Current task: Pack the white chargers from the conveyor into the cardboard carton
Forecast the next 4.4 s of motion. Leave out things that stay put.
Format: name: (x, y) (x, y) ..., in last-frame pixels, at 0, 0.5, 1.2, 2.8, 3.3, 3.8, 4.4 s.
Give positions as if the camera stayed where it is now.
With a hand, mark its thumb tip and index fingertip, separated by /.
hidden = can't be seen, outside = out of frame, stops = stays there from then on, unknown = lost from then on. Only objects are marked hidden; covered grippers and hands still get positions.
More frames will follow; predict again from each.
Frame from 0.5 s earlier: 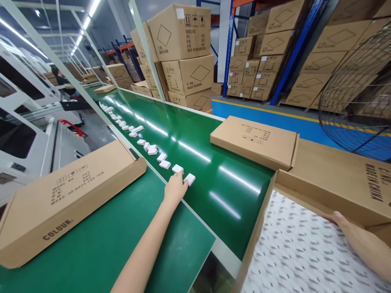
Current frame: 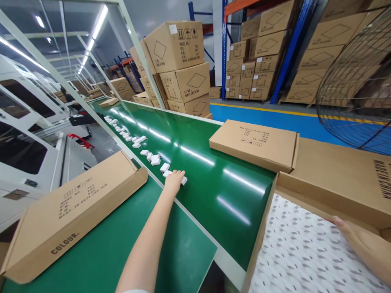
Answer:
pair of white chargers: (178, 177) (217, 201) outside hidden hidden hidden hidden
bunch of white chargers: hidden (166, 173) (166, 173) (171, 173) (171, 177) (154, 173) (160, 173)
left hand: (177, 177)/(185, 175) (215, 199)/(217, 189) outside/(289, 273) (178, 179)/(175, 176) (182, 185)/(177, 178) (183, 183)/(186, 179) (184, 192)/(181, 183)

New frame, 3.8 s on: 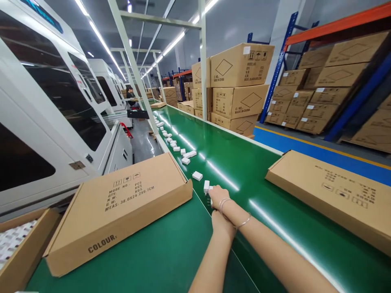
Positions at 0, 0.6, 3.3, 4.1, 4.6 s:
pair of white chargers: hidden hidden (214, 202) (227, 216) (222, 205)
left hand: (235, 216)/(237, 210) (237, 231)/(231, 215) unknown
right hand: (206, 200)/(208, 195) (218, 199)/(219, 194) unknown

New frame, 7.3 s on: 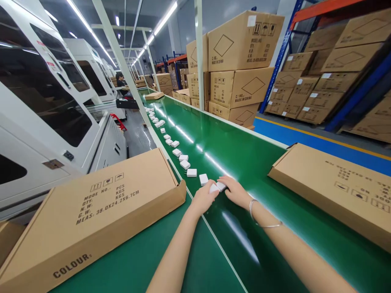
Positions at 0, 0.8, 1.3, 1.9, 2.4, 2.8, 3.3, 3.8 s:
stack of four white chargers: (216, 187) (205, 189) (275, 217) hidden hidden hidden hidden hidden
left hand: (218, 192)/(218, 189) (222, 206)/(218, 197) (226, 204)/(226, 193) (278, 286)/(284, 262) (251, 262)/(250, 250) (258, 262)/(254, 257) stops
right hand: (230, 192)/(217, 183) (202, 182)/(205, 178) (264, 205)/(257, 193) outside/(297, 275) outside/(278, 274) outside unknown

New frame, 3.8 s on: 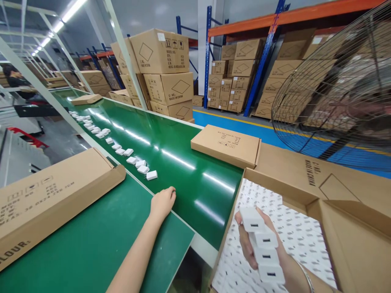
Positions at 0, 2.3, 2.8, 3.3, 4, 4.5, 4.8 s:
stack of four white chargers: (144, 169) (150, 174) (150, 178) (143, 177) (177, 187) (172, 188) (204, 199)
left hand: (173, 192)/(175, 192) (158, 184)/(161, 178) (170, 192)/(169, 183) (170, 198)/(169, 187) (171, 198)/(174, 180) (168, 189)/(173, 187) (168, 188)/(173, 187)
right hand: (254, 209)/(236, 223) (230, 167)/(230, 164) (144, 175)/(145, 171) (144, 174)/(148, 171) (182, 196)/(178, 181) (171, 194)/(178, 189) (205, 179)/(203, 197)

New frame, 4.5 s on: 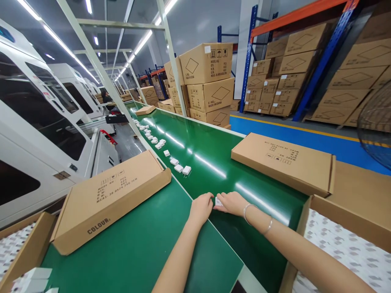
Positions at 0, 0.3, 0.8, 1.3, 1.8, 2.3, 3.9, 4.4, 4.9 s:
stack of four white chargers: (218, 202) (269, 232) outside (374, 268) outside outside hidden hidden hidden
stack of four white chargers: (178, 166) (178, 166) (178, 166) (178, 166) (178, 166) (178, 166) (195, 186) (198, 185) (203, 190)
left hand: (210, 200)/(215, 199) (210, 199)/(215, 198) (212, 200)/(215, 199) (213, 200)/(215, 199) (213, 200)/(214, 200) (213, 200)/(215, 200) (202, 191)/(203, 187) (202, 190)/(207, 184) (204, 196)/(207, 184)
right hand: (214, 206)/(220, 202) (260, 201)/(257, 223) (307, 239)/(296, 261) (369, 226)/(360, 250) outside outside (375, 248)/(366, 243) (270, 190)/(266, 191) (186, 179)/(189, 176)

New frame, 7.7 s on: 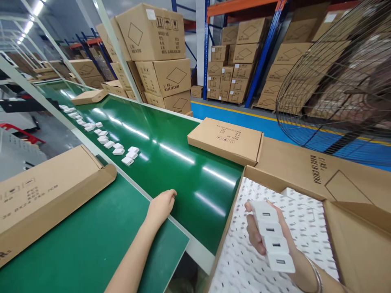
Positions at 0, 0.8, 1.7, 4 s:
stack of four white chargers: (272, 236) (272, 235) (266, 181) hidden
bunch of white chargers: (131, 155) (131, 155) (131, 155) (152, 169)
left hand: (172, 196)/(176, 196) (173, 195)/(177, 195) (173, 195)/(177, 195) (146, 171)/(156, 167)
right hand: (263, 203)/(247, 214) (264, 200)/(249, 216) (264, 184)/(270, 178) (248, 183)/(245, 185)

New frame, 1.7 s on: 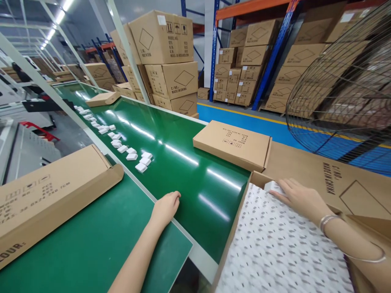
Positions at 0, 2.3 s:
bunch of white chargers: (144, 162) (157, 170)
left hand: (177, 198)/(180, 199) (152, 172)/(161, 169)
right hand: (271, 192)/(278, 185) (254, 190)/(251, 191)

